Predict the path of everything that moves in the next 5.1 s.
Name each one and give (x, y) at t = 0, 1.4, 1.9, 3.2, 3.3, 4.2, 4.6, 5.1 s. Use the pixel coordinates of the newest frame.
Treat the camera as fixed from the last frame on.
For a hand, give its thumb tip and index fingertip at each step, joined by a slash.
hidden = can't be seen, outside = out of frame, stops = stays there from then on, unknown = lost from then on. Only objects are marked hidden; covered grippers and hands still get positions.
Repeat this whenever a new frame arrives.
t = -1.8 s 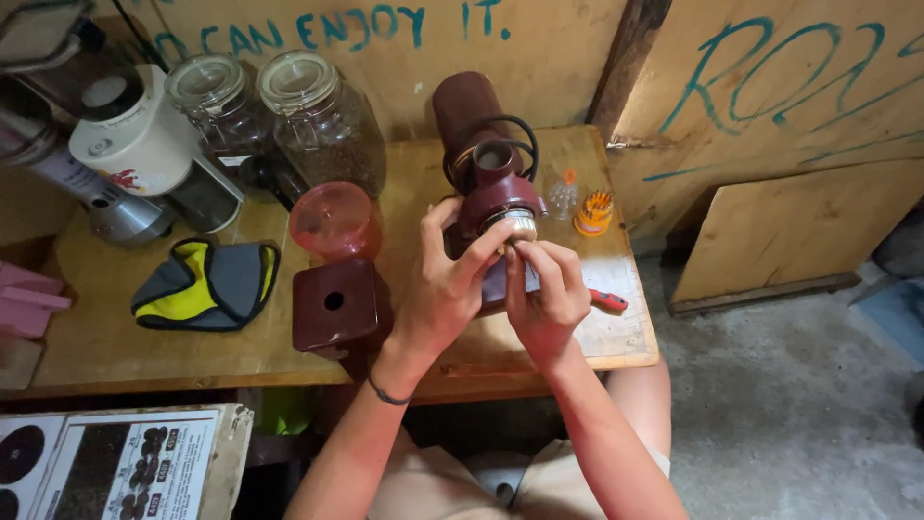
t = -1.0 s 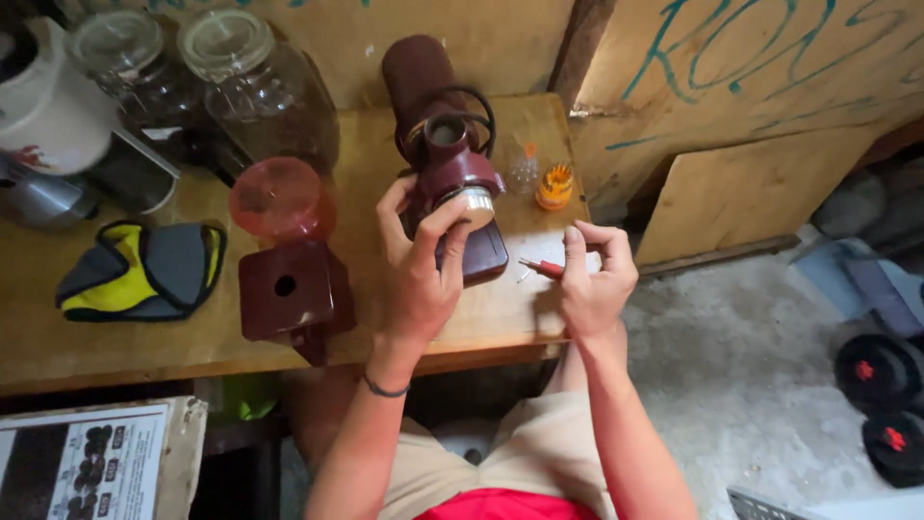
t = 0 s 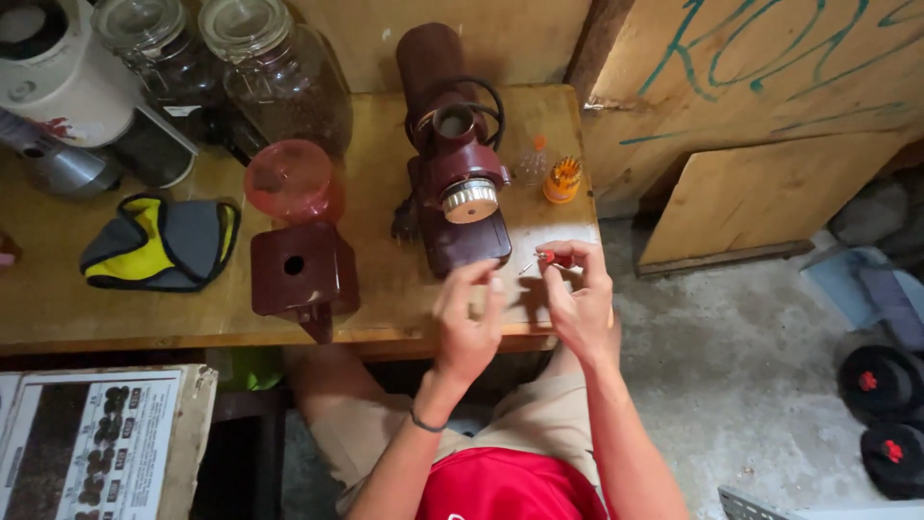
red-handled screwdriver: (556, 260) (543, 263) (588, 257) (530, 268) (527, 266) (521, 270) stops
small metal screwdriver bit: (525, 270) hidden hidden (499, 263) (499, 263) (508, 267) stops
left hand: (495, 279)/(496, 259) (525, 239)/(522, 240) (542, 240)/(536, 236) (492, 256)/(494, 255) (491, 258)/(493, 258) (501, 262)/(501, 266) (498, 259)/(498, 265) (489, 259)/(506, 262)
right hand: (547, 263)/(556, 254) (541, 273)/(542, 269) (573, 260)/(572, 251) (525, 273)/(532, 267) (523, 272)/(528, 263) (515, 278)/(517, 270) stops

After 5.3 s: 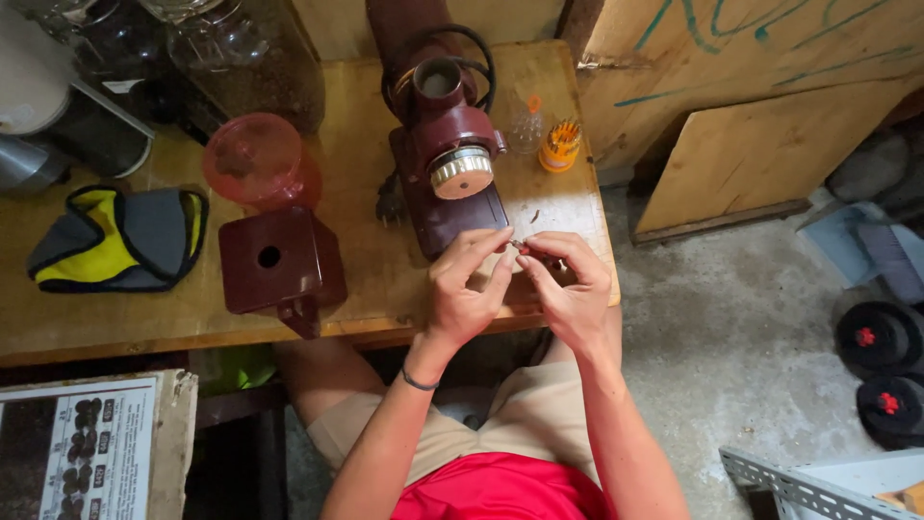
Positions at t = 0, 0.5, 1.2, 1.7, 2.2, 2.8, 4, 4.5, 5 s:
red-handled screwdriver: (530, 250) (515, 261) (492, 254) (490, 241) (487, 233) (481, 235) (477, 237) (515, 214) (486, 208)
small metal screwdriver bit: (515, 243) (503, 251) (474, 214) (468, 198) (466, 197) (466, 195) (461, 197) hidden hidden
left hand: (509, 255)/(512, 229) (506, 258)/(486, 229) (458, 229)/(456, 196) (450, 189)/(412, 125) (456, 190)/(406, 120) (453, 188)/(407, 122) (452, 194)/(407, 124) (451, 218)/(399, 173) (463, 230)/(430, 197)
right hand: (519, 256)/(525, 243) (509, 273)/(520, 256) (488, 256)/(499, 244) (487, 245)/(498, 232) (494, 235)/(494, 215) (472, 226)/(485, 221) (463, 224)/(471, 213) (459, 211)/(507, 162) (424, 186)/(487, 175)

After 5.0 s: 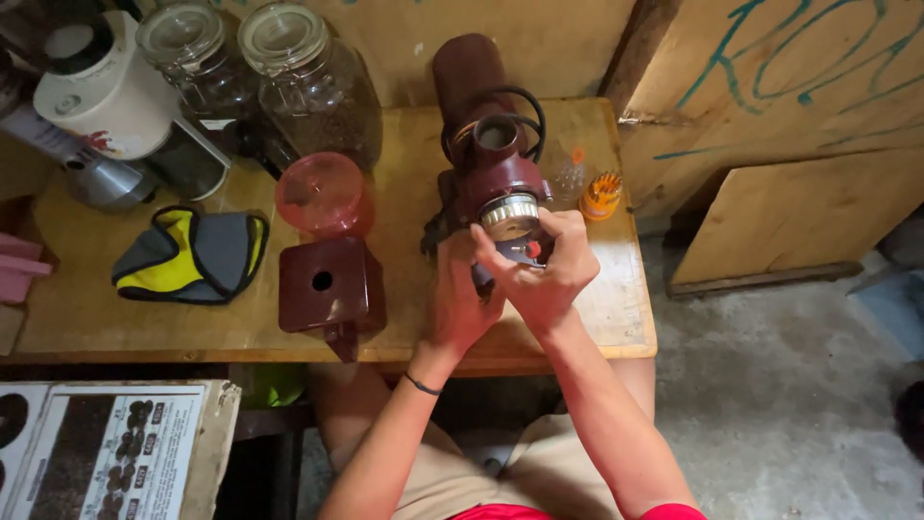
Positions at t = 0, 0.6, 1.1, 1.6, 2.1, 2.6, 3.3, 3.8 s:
left hand: (507, 269)/(478, 236) (502, 262)/(489, 240) (495, 286)/(487, 280) stops
right hand: (477, 226)/(537, 220) (493, 230)/(533, 203) (498, 237)/(538, 204) (503, 231)/(525, 203) (499, 230)/(514, 203) (492, 236)/(528, 203) (494, 239)/(527, 210) (489, 234)/(536, 204)

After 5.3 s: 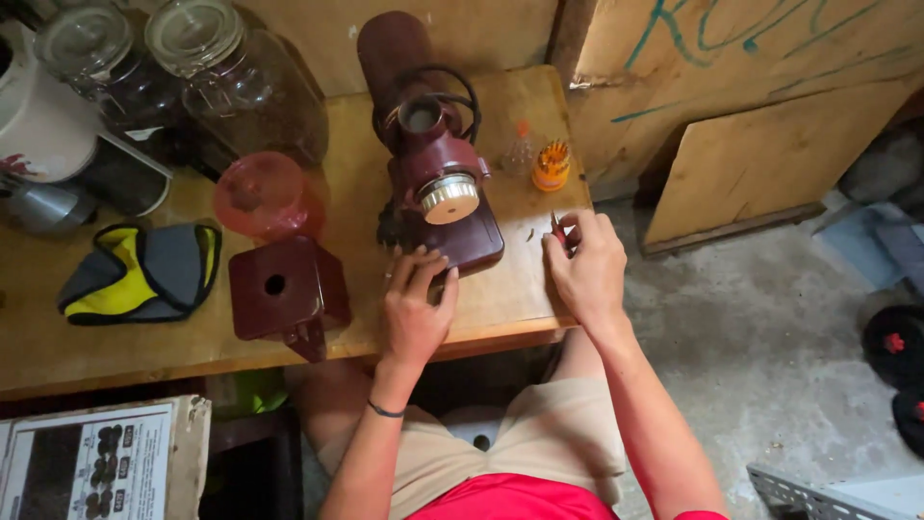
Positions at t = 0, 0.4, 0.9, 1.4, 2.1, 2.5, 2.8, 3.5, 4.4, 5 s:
red-handled screwdriver: (562, 237) (558, 238) (556, 243) (512, 240) stops
orange screwdriver bit holder: (552, 166) (552, 166) (552, 166) (552, 166) (552, 166) (552, 166) (552, 166) (552, 157) (553, 160) (558, 201)
small metal screwdriver bit: (530, 234) (530, 234) (530, 234) (559, 188) (553, 175) hidden hidden hidden hidden hidden
small metal screwdriver bit: (553, 218) (552, 218) (536, 216) (519, 214) stops
left hand: (455, 270)/(447, 264) (454, 270)/(445, 263) (451, 270)/(444, 263) (450, 271)/(443, 264) (454, 267)/(447, 259) (530, 226)/(526, 196) (537, 214)/(538, 173) (537, 166)/(559, 130) (558, 183)/(560, 138) (564, 225)/(560, 180)
right hand: (550, 238)/(564, 224) (534, 250)/(550, 211) (523, 242)/(528, 223) (560, 191)/(566, 178) (555, 171)/(560, 175) (544, 166)/(545, 169) (553, 163)/(551, 164) (558, 158)/(559, 157) (561, 168)/(563, 163) (574, 206)/(573, 200)

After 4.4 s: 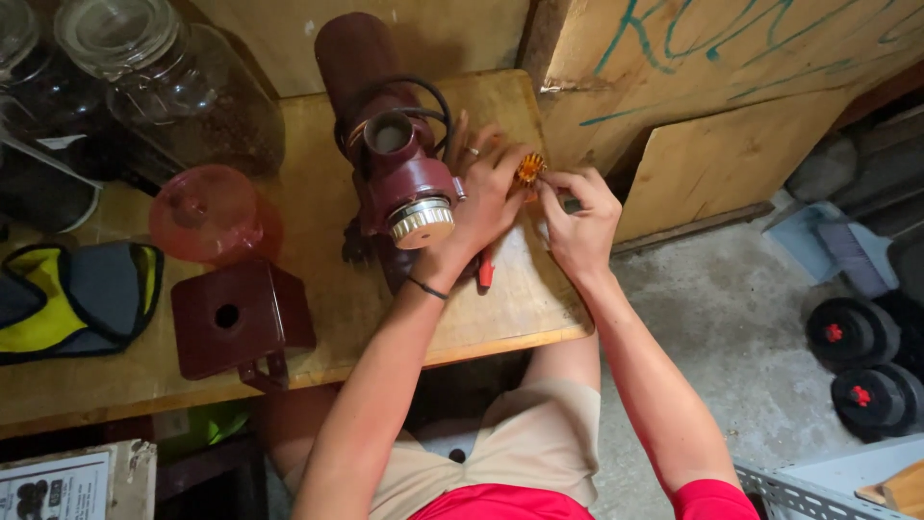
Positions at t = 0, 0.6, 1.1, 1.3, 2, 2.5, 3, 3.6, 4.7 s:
orange screwdriver bit holder: (528, 172) (533, 214) (536, 274) (537, 279) (538, 288) (536, 290) (535, 291) (537, 254) (523, 187)
left hand: (533, 195)/(536, 151) (540, 238)/(536, 193) (549, 289)/(538, 253) (554, 293)/(544, 260) (551, 305)/(538, 269) (552, 310)/(537, 270) (549, 311)/(537, 273) (499, 290)/(506, 256) (401, 235)/(354, 216)
right hand: (537, 181)/(539, 177) (551, 222)/(551, 217) (562, 279)/(559, 273) (565, 285)/(562, 279) (561, 303)/(557, 293) (563, 302)/(559, 293) (561, 298)/(560, 295) (536, 270)/(547, 235) (480, 280)/(480, 262)

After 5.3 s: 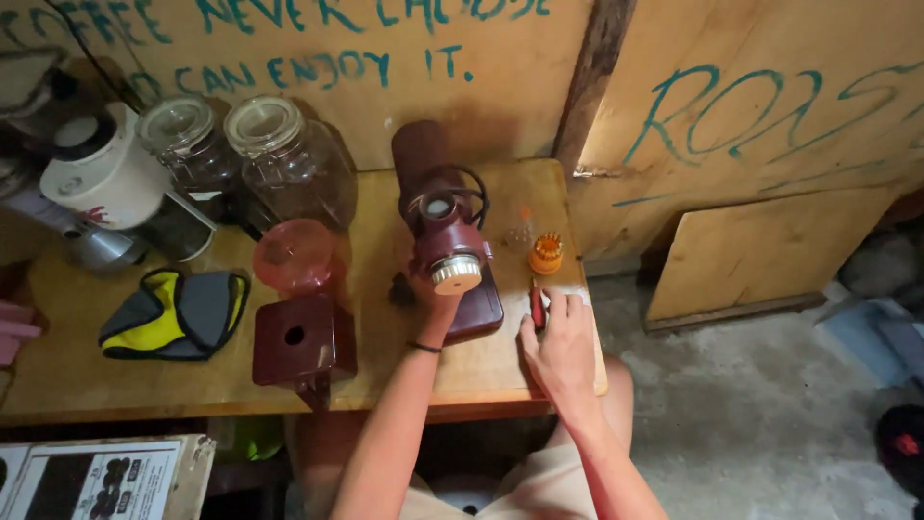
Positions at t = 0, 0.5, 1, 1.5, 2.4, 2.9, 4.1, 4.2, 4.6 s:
maroon electric coffee grinder: (443, 234) (439, 240) (429, 281) (421, 315) (478, 274) (474, 268) (441, 244) (439, 250) (439, 253)
left hand: (412, 255)/(421, 259) (460, 232)/(447, 224) (481, 261)/(462, 262) (462, 323)/(466, 281) (482, 298)/(484, 283) (502, 281)/(491, 294) (444, 280)/(444, 265) (443, 279)/(444, 265) (450, 311)/(434, 267)
right hand: (529, 320)/(544, 291) (519, 325)/(541, 289) (532, 311)/(545, 295) (488, 388)/(511, 304) (453, 380)/(545, 329) (428, 364)/(521, 344) (442, 357)/(474, 313) (445, 361)/(469, 316) (469, 338)/(468, 321)

